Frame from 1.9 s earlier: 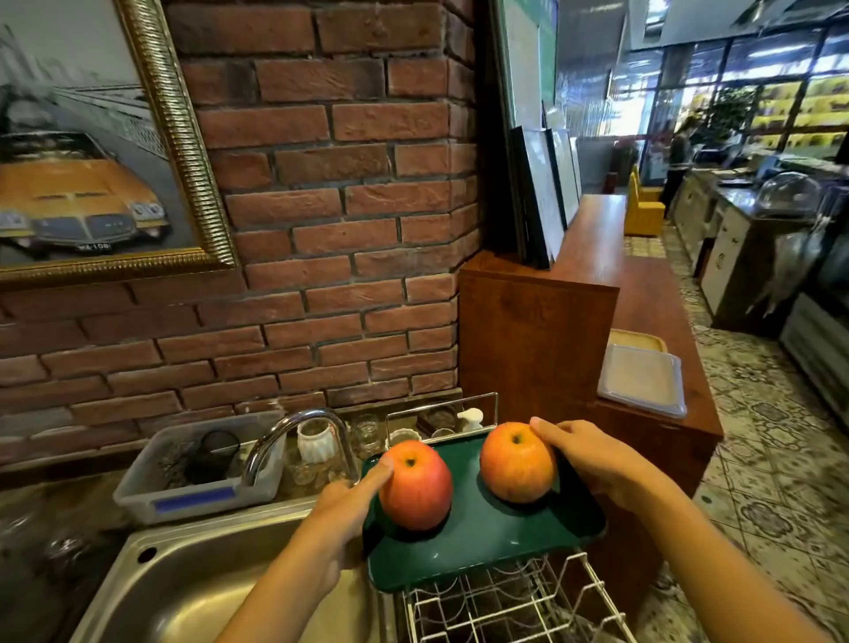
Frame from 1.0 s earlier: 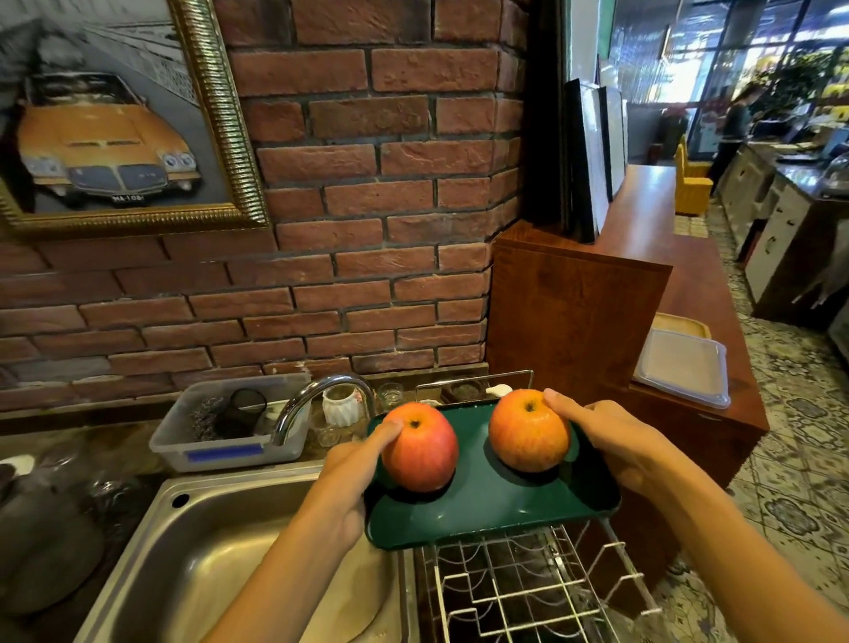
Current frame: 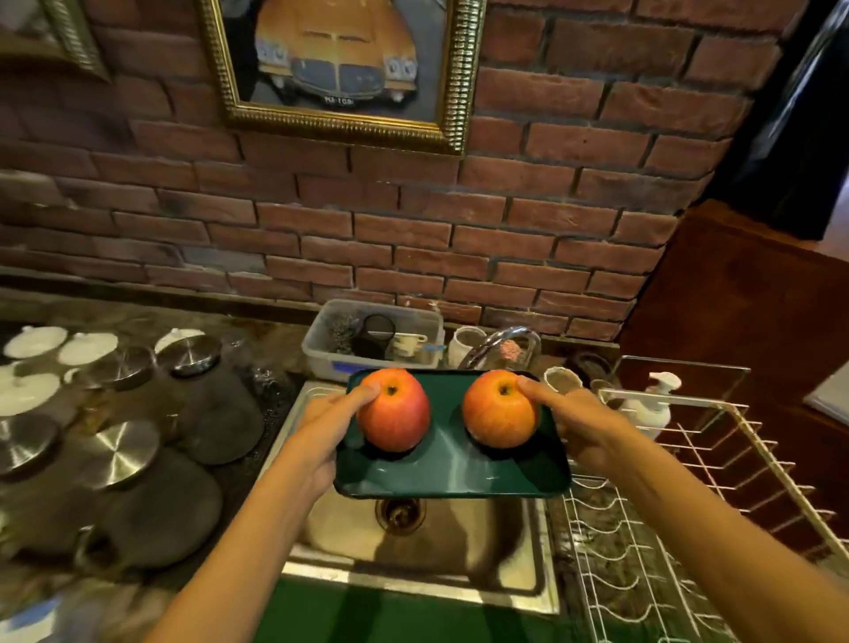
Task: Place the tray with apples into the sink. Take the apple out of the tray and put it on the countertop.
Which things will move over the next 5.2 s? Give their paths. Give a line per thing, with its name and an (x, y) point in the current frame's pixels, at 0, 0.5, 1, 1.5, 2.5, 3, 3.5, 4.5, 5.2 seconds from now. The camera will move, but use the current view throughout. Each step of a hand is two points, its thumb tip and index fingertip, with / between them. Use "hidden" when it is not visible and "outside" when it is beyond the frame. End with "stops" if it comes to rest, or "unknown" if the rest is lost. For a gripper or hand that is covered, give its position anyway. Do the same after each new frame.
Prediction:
dark green rectangular tray: (451, 440) (394, 475) (400, 488) (411, 497) stops
red apple: (393, 410) (349, 453) (363, 470) (377, 481) (377, 488) (377, 485) (379, 486) (293, 524) (232, 585)
orange-yellow apple: (500, 408) (433, 457) (433, 477) (440, 491) stops
left hand: (381, 388)/(373, 396) (334, 437)/(323, 437) (355, 463)/(345, 459) (371, 468)/(359, 469) (372, 477)/(361, 476) (378, 495)/(357, 461) (394, 505)/(370, 459) (317, 545)/(270, 500) (267, 592)/(194, 549)
right hand: (513, 383)/(522, 401) (444, 442)/(459, 451) (442, 462)/(457, 464) (449, 474)/(459, 481) (447, 484)/(457, 484) (468, 550)/(493, 522) (472, 578)/(490, 555) stops

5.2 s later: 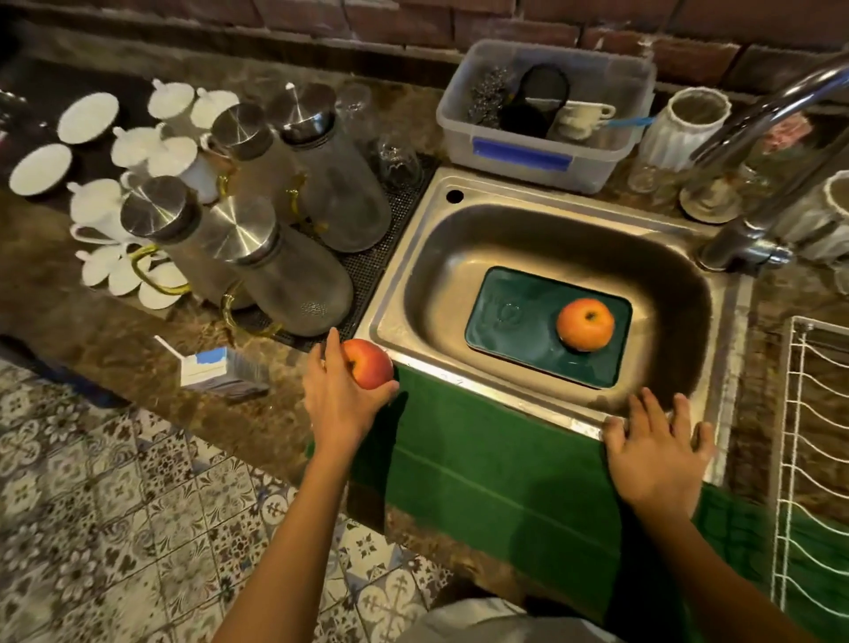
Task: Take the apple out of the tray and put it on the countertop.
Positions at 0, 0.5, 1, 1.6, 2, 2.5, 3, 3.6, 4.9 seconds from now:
orange-yellow apple: (585, 325) (585, 325) (588, 325) (581, 317) (471, 382) (334, 445) (331, 436) (317, 445) (317, 445)
chrome faucet lever: (805, 239) (805, 239) (805, 239) (805, 239) (805, 239) (805, 239) (805, 239) (805, 239) (786, 248)
left hand: (395, 381)/(329, 330) (570, 334)/(531, 275) (606, 357)/(579, 297) (601, 347)/(567, 286) (500, 418)/(452, 355) (370, 469)/(304, 429) (366, 461)/(288, 417) (509, 390)/(496, 352) (502, 390)/(491, 355)
right hand: (619, 418)/(636, 403) (614, 422)/(637, 408) (612, 421)/(637, 404) (616, 421)/(638, 409) (623, 422)/(636, 409) (623, 417)/(630, 409) (622, 417)/(628, 410) (622, 419)/(632, 409) (825, 213)/(805, 236)

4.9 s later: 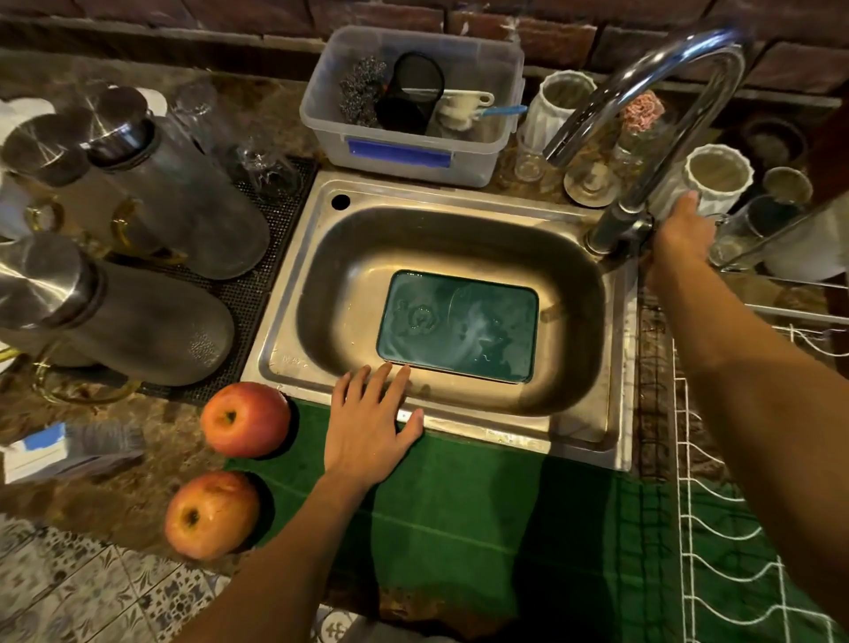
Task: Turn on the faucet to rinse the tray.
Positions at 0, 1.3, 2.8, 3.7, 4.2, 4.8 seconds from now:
chrome faucet lever: (662, 225) (665, 230) (668, 232) (693, 221) stops
left hand: (414, 409)/(400, 372) (413, 407)/(397, 371) (413, 408)/(400, 377) (390, 311)/(379, 299) (391, 312)/(396, 312) (397, 302)/(397, 304)
right hand: (688, 191)/(676, 213) (693, 196)/(686, 214) (698, 197)/(682, 210) (552, 314)/(545, 316) (533, 320)/(520, 320) (547, 304)/(528, 309)

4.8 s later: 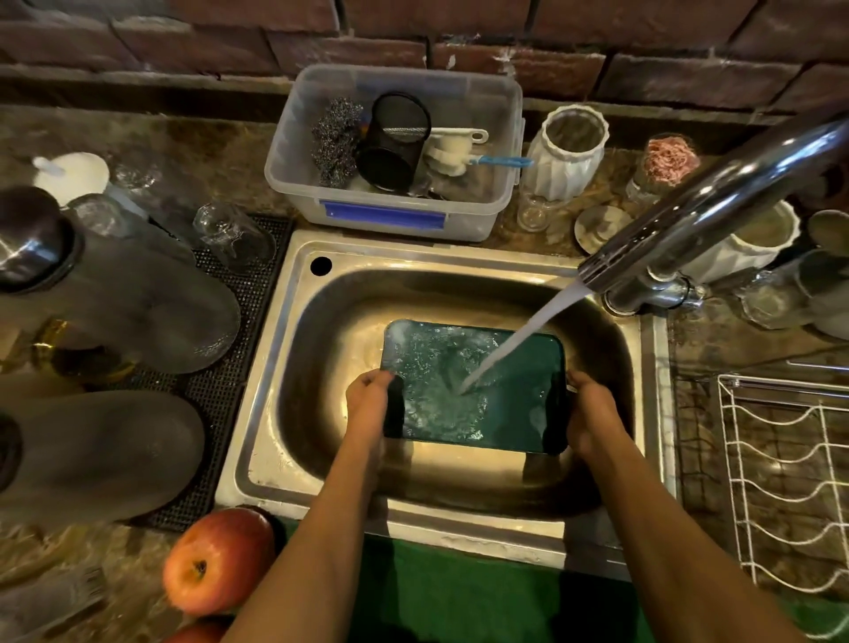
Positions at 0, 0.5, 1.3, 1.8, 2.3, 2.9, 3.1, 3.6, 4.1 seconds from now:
dark green rectangular tray: (474, 386) (471, 374) (469, 371) (462, 356) (476, 361) (464, 377) (462, 367) (472, 371) (464, 376)
left hand: (392, 376)/(393, 379) (373, 371)/(378, 364) (372, 364)/(378, 358) (361, 340)/(368, 326) (376, 383)/(390, 377) (372, 360)/(378, 354) (365, 346)/(373, 334) (370, 383)/(379, 378) (369, 357)/(374, 346)
right hand: (564, 372)/(543, 379) (572, 375)/(560, 361) (567, 366)/(554, 364) (564, 377)/(548, 363) (567, 324)/(554, 322) (563, 393)/(555, 385) (560, 394)/(551, 387) (569, 343)/(556, 339) (563, 386)/(552, 382)

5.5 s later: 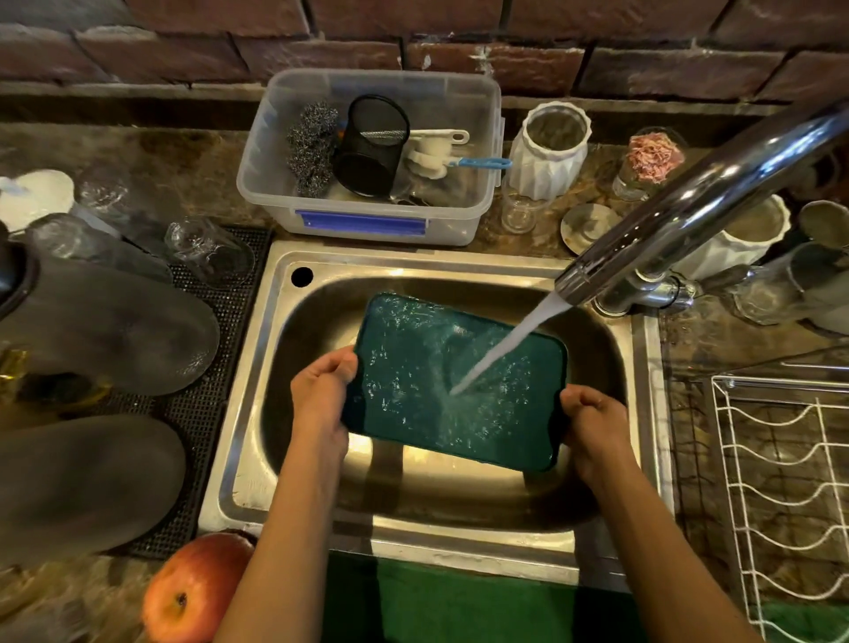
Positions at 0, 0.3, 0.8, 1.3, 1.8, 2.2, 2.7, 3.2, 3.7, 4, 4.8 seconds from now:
dark green rectangular tray: (455, 382) (456, 367) (469, 383) (449, 390) (442, 376) (473, 383) (454, 390) (452, 387) (451, 402) stops
left hand: (356, 365)/(362, 353) (343, 359)/(349, 343) (363, 409)/(376, 406) (352, 374)/(356, 361) (324, 370)/(329, 352) (364, 406)/(380, 404) (353, 376)/(358, 364) (350, 387)/(352, 372) (365, 404)/(367, 390) (363, 401)/(369, 392) (352, 403)/(362, 400)
right hand: (562, 400)/(550, 398) (568, 384)/(554, 373) (559, 336)/(546, 340) (552, 410)/(540, 405) (555, 387)/(540, 381) (567, 342)/(554, 342) (559, 412)/(549, 404) (559, 382)/(547, 376) (547, 401)/(539, 403) (540, 404)/(530, 403) (540, 406)/(531, 406)

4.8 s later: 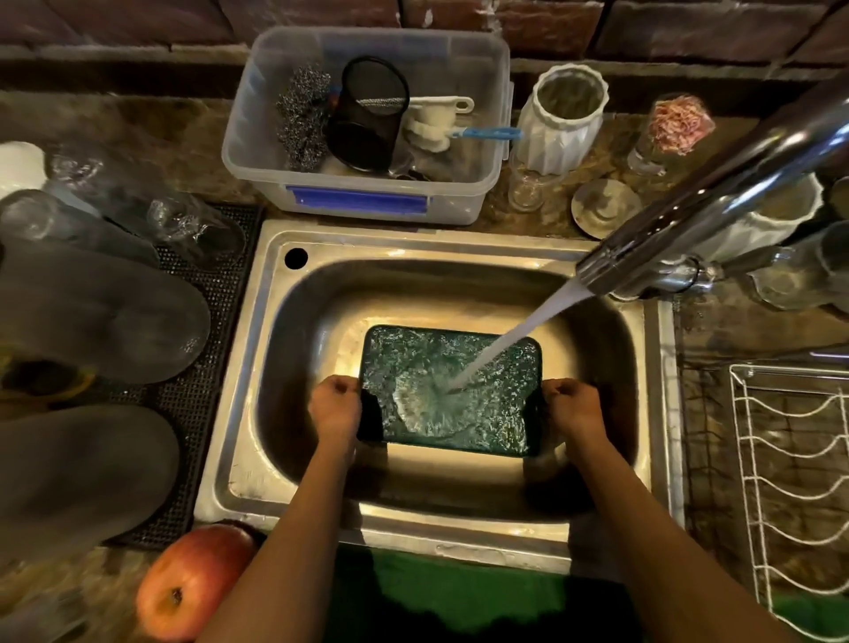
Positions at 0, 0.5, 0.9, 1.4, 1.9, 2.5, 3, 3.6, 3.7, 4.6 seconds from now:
left hand: (351, 390)/(361, 387) (417, 479)/(402, 438) (440, 532)/(412, 473) (439, 528)/(410, 472) (439, 528)/(409, 475) (440, 526)/(413, 472) (433, 517)/(404, 462) (371, 375)/(357, 360) (373, 368)/(365, 355) (364, 379)/(372, 380)
right hand: (544, 392)/(535, 392) (550, 424)/(540, 428) (573, 432)/(561, 425) (775, 277)/(711, 281) (766, 254)/(692, 257) (748, 252)/(702, 239) (656, 308)/(670, 287) (541, 396)/(529, 395) (537, 383)/(524, 383) (546, 384)/(534, 369)

